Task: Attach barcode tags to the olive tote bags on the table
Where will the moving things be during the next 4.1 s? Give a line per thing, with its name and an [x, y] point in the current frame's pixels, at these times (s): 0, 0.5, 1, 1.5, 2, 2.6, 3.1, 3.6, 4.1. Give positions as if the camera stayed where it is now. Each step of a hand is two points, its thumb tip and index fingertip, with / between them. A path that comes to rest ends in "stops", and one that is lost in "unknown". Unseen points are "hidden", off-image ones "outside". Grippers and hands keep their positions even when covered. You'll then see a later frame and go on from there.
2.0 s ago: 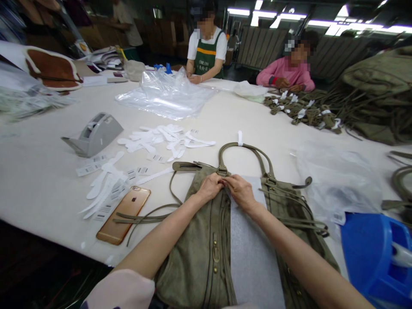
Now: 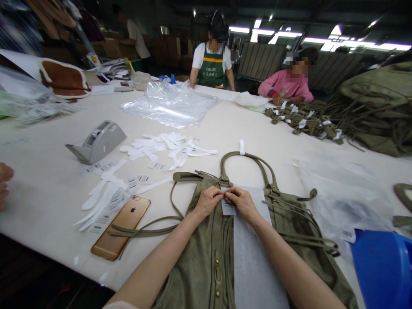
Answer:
grey barcode tag: [228, 207] [227, 207] [228, 208] [228, 206] [227, 198] hidden hidden hidden hidden
left hand: [222, 195]/[225, 196] [222, 196]/[224, 198] [220, 196]/[223, 199] [221, 196]/[223, 199] [216, 198]/[215, 187] [230, 203]/[233, 192] [228, 204]/[231, 192] stops
right hand: [226, 193]/[226, 195] [225, 194]/[225, 195] [224, 194]/[225, 197] [224, 194]/[224, 198] [224, 214]/[225, 203] [220, 232]/[220, 228] [313, 203]/[308, 202] [333, 239]/[330, 229] [320, 249]/[311, 242]

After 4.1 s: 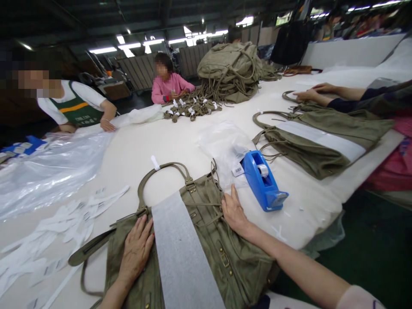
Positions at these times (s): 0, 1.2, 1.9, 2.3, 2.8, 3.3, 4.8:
right hand: [224, 201]/[221, 199] [223, 188]/[224, 192] [229, 175]/[229, 175] [234, 180]/[234, 174] [225, 194]/[235, 190] [225, 193]/[232, 193] [229, 193]/[241, 188]

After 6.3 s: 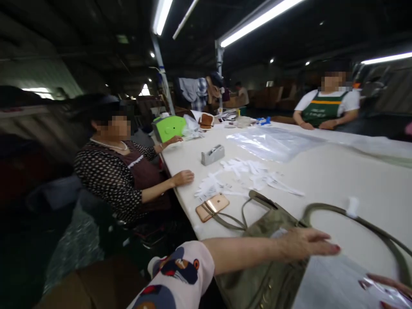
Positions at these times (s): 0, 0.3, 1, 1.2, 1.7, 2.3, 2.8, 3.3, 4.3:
white tag in shiny plastic sleeve: hidden outside outside outside outside outside outside [341, 304] [346, 298]
left hand: [338, 255]/[336, 246] [345, 286]/[339, 281] [317, 250]/[314, 249] [324, 259]/[318, 256] [337, 286]/[323, 244] outside/[348, 307] [315, 242]/[311, 246] [324, 249]/[318, 252] [306, 225]/[305, 223]

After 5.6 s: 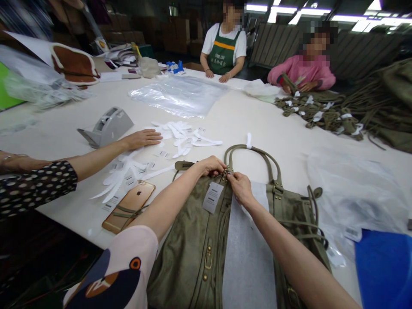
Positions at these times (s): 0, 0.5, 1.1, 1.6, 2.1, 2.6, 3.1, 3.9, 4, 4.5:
white tag in shiny plastic sleeve: [243, 206] [236, 203] [227, 199] [227, 198] [226, 197] [226, 197] [225, 196] [224, 187] [224, 189] [234, 180]
left hand: [222, 173]/[228, 172] [222, 173]/[225, 173] [213, 162]/[216, 162] [213, 161]/[216, 162] [214, 160]/[217, 162] [218, 166]/[223, 159] [222, 166]/[221, 166] [222, 169]/[218, 169] stops
right hand: [229, 175]/[228, 180] [229, 175]/[228, 181] [226, 169]/[223, 167] [223, 166]/[220, 167] [222, 166]/[219, 167] [223, 166]/[220, 167] [225, 168]/[221, 169] [225, 191]/[230, 181] [227, 191]/[230, 185] [234, 181]/[235, 182]

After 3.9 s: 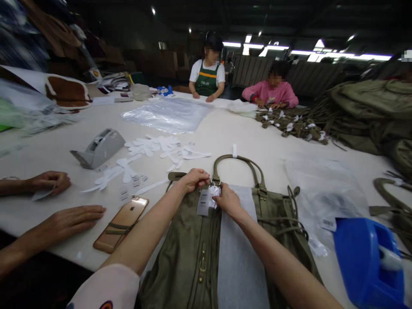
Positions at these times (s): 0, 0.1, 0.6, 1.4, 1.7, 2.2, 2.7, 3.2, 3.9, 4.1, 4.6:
grey barcode tag: [204, 203] [204, 203] [204, 203] [204, 203] [204, 203] [204, 203] [204, 203] [202, 205] [203, 217] stops
white tag in shiny plastic sleeve: [214, 196] [214, 198] [222, 187] [206, 185] [205, 186] [181, 190] [207, 216] [208, 221] stops
left hand: [210, 178]/[207, 179] [210, 179]/[206, 179] [210, 179]/[206, 179] [212, 198]/[211, 196] [209, 189]/[208, 191] [186, 198]/[186, 192] [198, 209]/[198, 211] [202, 207]/[199, 204] [177, 161]/[179, 161] [181, 154]/[173, 155] unknown
right hand: [215, 199]/[220, 189] [217, 199]/[220, 193] [222, 188]/[222, 189] [206, 185]/[213, 188] [206, 187]/[208, 189] [222, 191]/[222, 189] [217, 195]/[215, 195] [206, 200]/[207, 197] [202, 205]/[201, 193] stops

